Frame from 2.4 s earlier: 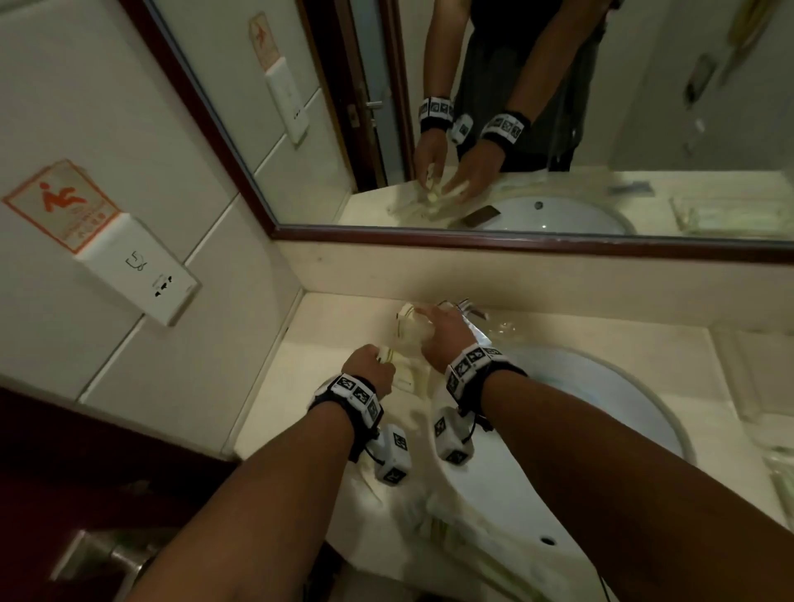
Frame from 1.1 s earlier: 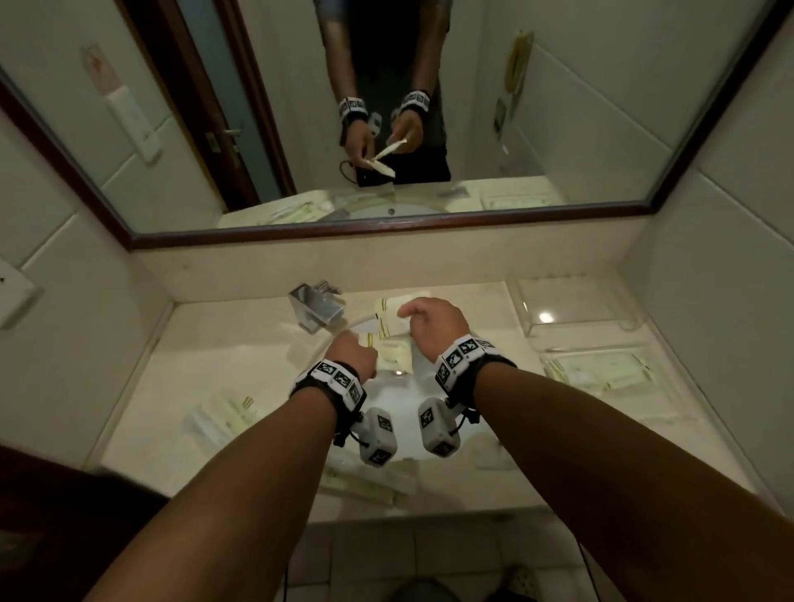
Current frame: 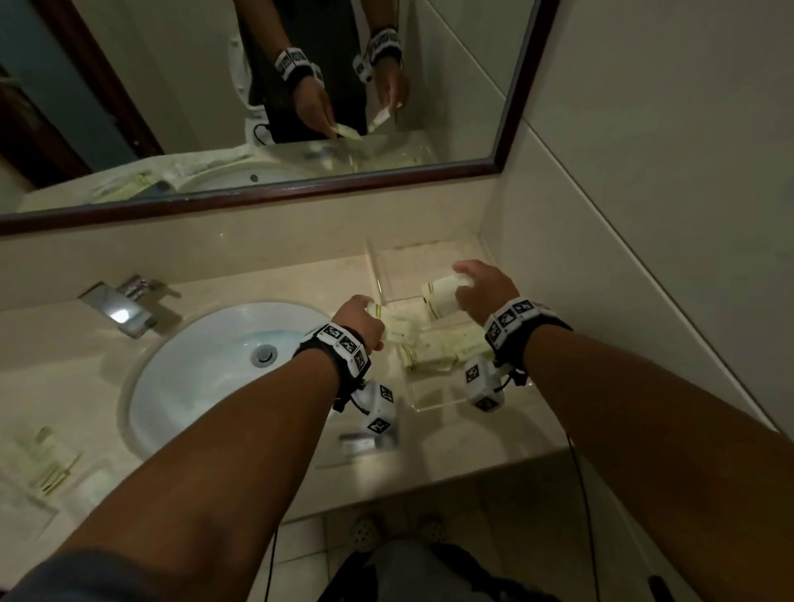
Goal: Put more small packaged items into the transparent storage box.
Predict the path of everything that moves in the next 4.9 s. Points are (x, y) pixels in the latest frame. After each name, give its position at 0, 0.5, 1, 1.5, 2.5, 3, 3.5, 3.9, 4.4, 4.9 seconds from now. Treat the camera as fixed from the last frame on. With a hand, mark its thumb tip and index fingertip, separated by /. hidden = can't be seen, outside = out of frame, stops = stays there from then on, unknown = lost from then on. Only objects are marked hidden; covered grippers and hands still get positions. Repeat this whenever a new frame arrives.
small pale yellow striped packet: (396, 325) (415, 328) (433, 340) (434, 341) (441, 338) stops
small pale yellow striped packet: (445, 295) (467, 319) (469, 338) (466, 339) (475, 329) (478, 328) (478, 328) (478, 328) (472, 335) (463, 336)
left hand: (373, 323)/(377, 305) (390, 324)/(392, 310) (413, 340)/(410, 326) (411, 340)/(401, 326) (427, 349)/(426, 331) (431, 353)/(425, 328) (426, 347)/(421, 330) (428, 351)/(425, 327) (432, 348)/(433, 335) (430, 346)/(432, 337)
right hand: (462, 289)/(456, 266) (482, 310)/(475, 287) (488, 327)/(482, 305) (484, 329)/(478, 306) (476, 352)/(466, 352) (457, 371)/(454, 377) (460, 380)/(441, 370) (466, 372)/(469, 377) (486, 339)/(492, 326) (480, 343)/(475, 330)

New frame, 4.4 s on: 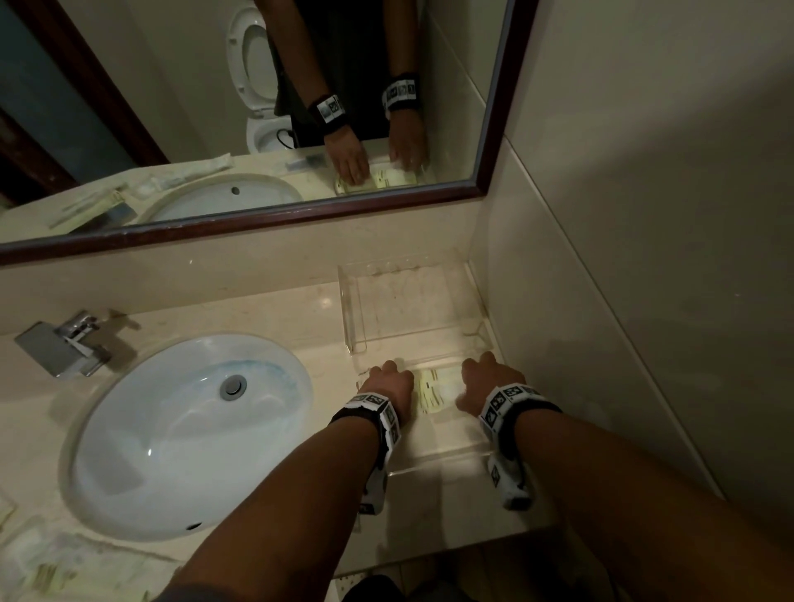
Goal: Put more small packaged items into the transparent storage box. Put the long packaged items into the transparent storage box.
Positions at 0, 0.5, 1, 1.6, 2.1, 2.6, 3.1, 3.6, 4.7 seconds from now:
small pale yellow striped packet: (413, 390) (412, 387) (396, 395) stops
left hand: (397, 402)/(401, 384) (396, 399)/(402, 385) (391, 388)/(384, 365) (247, 427)/(232, 411) (259, 402)/(251, 390) (188, 432)/(188, 421) (69, 534)/(71, 518) (105, 579)/(105, 558) (72, 576)/(72, 556)
right hand: (460, 394)/(470, 376) (455, 396)/(452, 378) (423, 384)/(436, 363) (307, 419)/(311, 394) (336, 411)/(349, 396) (299, 438)/(312, 420) (237, 512)/(232, 475) (276, 512)/(262, 487) (278, 493)/(272, 480)

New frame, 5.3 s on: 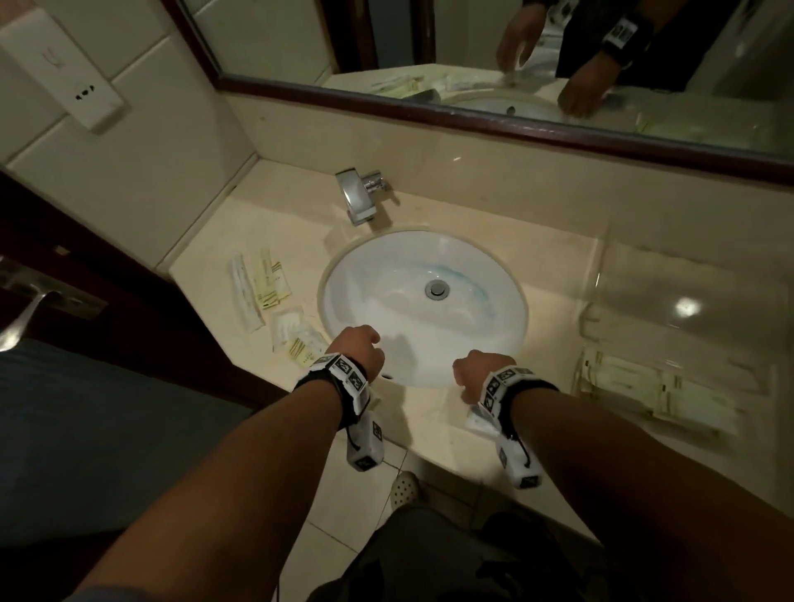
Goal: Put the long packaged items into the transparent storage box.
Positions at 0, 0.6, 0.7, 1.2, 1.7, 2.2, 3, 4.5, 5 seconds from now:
frosted packet with small grey tube: (481, 423) (471, 421) (471, 405) (536, 335) (606, 305) (674, 334) (744, 425) (719, 420) (706, 436)
left hand: (374, 346)/(373, 334) (403, 337)/(401, 325) (407, 335)/(404, 323) (518, 315)/(500, 297) (610, 332)/(607, 316) (682, 338)/(671, 356) (690, 400)/(684, 402) (656, 418)/(653, 402) (657, 422)/(644, 406)
right hand: (469, 388)/(464, 376) (474, 385)/(468, 383) (472, 368)/(472, 375) (565, 305)/(564, 300) (669, 313)/(681, 304) (682, 357)/(698, 371) (763, 463)/(787, 455) (753, 463)/(740, 434) (737, 472)/(731, 416)

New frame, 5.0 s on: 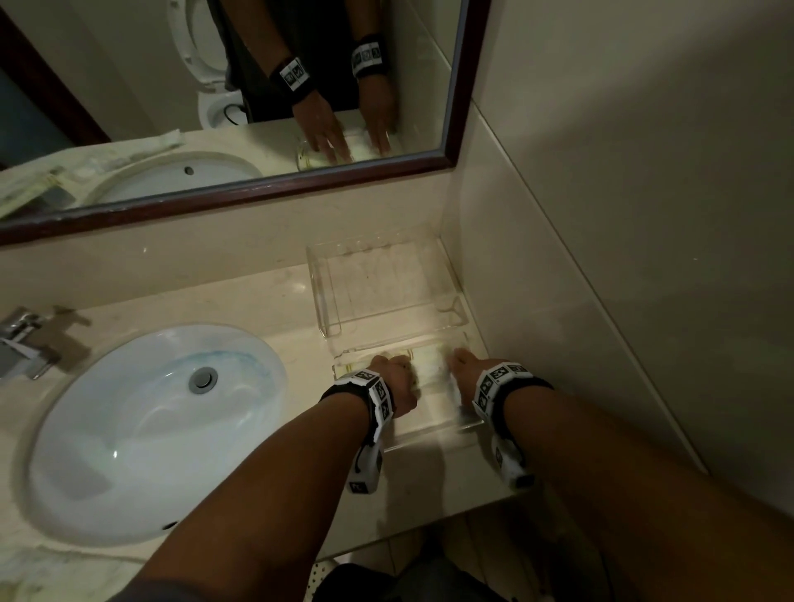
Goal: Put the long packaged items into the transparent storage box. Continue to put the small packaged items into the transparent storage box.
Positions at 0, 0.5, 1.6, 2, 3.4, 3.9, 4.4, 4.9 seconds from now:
left hand: (413, 394)/(404, 383) (417, 398)/(403, 388) (267, 388)/(264, 367) (87, 467)/(86, 448) outside outside outside outside
right hand: (468, 399)/(451, 356) (461, 402)/(447, 353) (341, 400)/(321, 338) (195, 446)/(164, 389) outside outside outside outside

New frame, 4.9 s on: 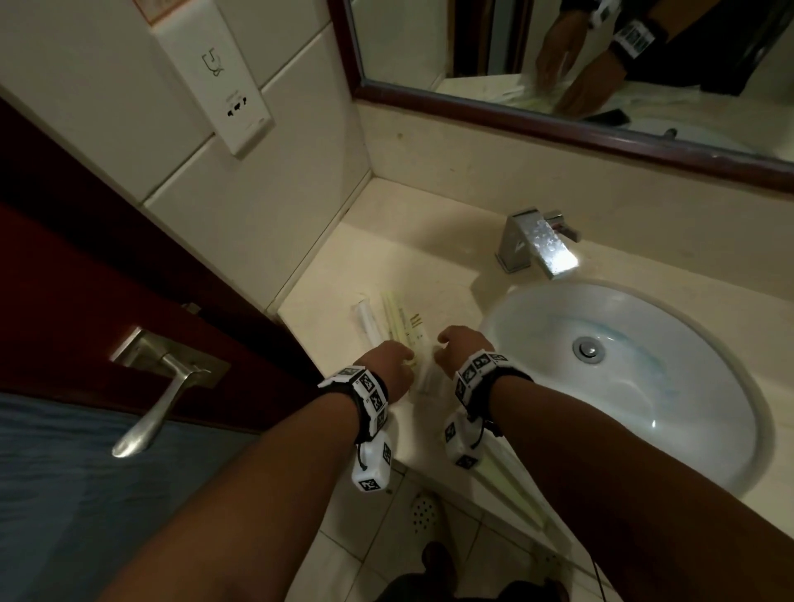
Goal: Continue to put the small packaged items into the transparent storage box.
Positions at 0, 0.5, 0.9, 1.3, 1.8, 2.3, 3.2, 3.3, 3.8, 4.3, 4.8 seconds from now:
small cream packet with olive stripes: (418, 335) (416, 335) (426, 324) (425, 319) (440, 312) (505, 352) outside outside outside outside outside
small clear packet with white contents: (432, 376) (426, 375) (437, 367) (447, 366) (465, 369) (529, 373) outside outside outside outside outside
left hand: (406, 363)/(408, 350) (409, 373)/(403, 370) (409, 362)/(405, 342) (421, 346)/(413, 338) (438, 325)/(421, 301) (505, 363)/(495, 358) outside outside outside outside outside
right hand: (437, 348)/(443, 338) (434, 353)/(437, 363) (437, 338)/(445, 352) (439, 338)/(443, 341) (457, 342)/(461, 343) (537, 341)/(535, 344) outside outside outside outside outside

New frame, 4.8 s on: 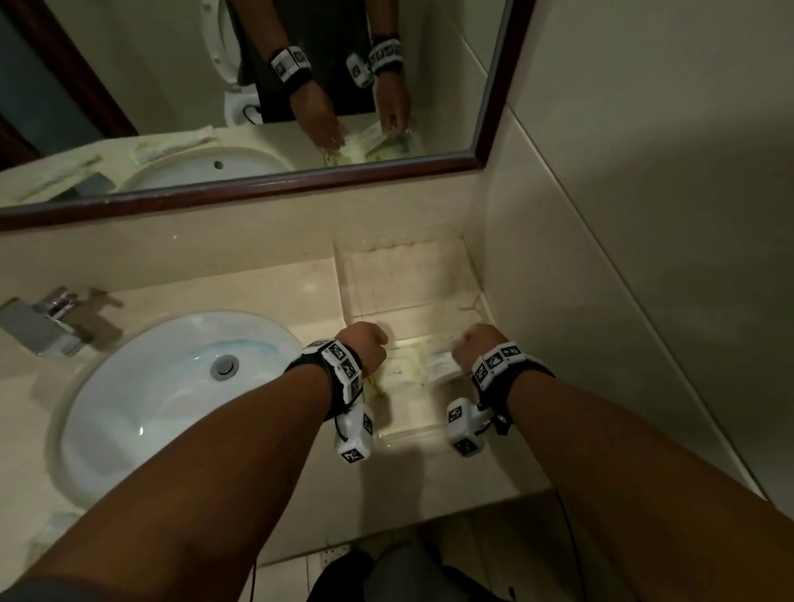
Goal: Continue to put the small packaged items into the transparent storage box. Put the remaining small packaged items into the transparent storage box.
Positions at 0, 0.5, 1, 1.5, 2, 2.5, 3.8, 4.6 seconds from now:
small cream packet with olive stripes: (395, 370) (411, 361) (413, 359) (408, 360) (409, 368) (413, 365) (374, 389) (374, 389)
small clear packet with white contents: (443, 365) (438, 361) (435, 364) (424, 356) (424, 362) (425, 362) hidden (389, 427)
left hand: (374, 348)/(384, 340) (410, 379)/(412, 365) (412, 381)/(410, 366) (407, 386)/(406, 371) (414, 409)/(401, 394) (409, 396)/(410, 366) (259, 389)/(254, 372) outside
right hand: (459, 346)/(464, 339) (452, 345)/(463, 330) (448, 382)/(446, 358) (442, 366)/(435, 349) (449, 379)/(428, 362) (444, 377)/(428, 357) (345, 355)/(339, 326) (120, 525)/(122, 486)

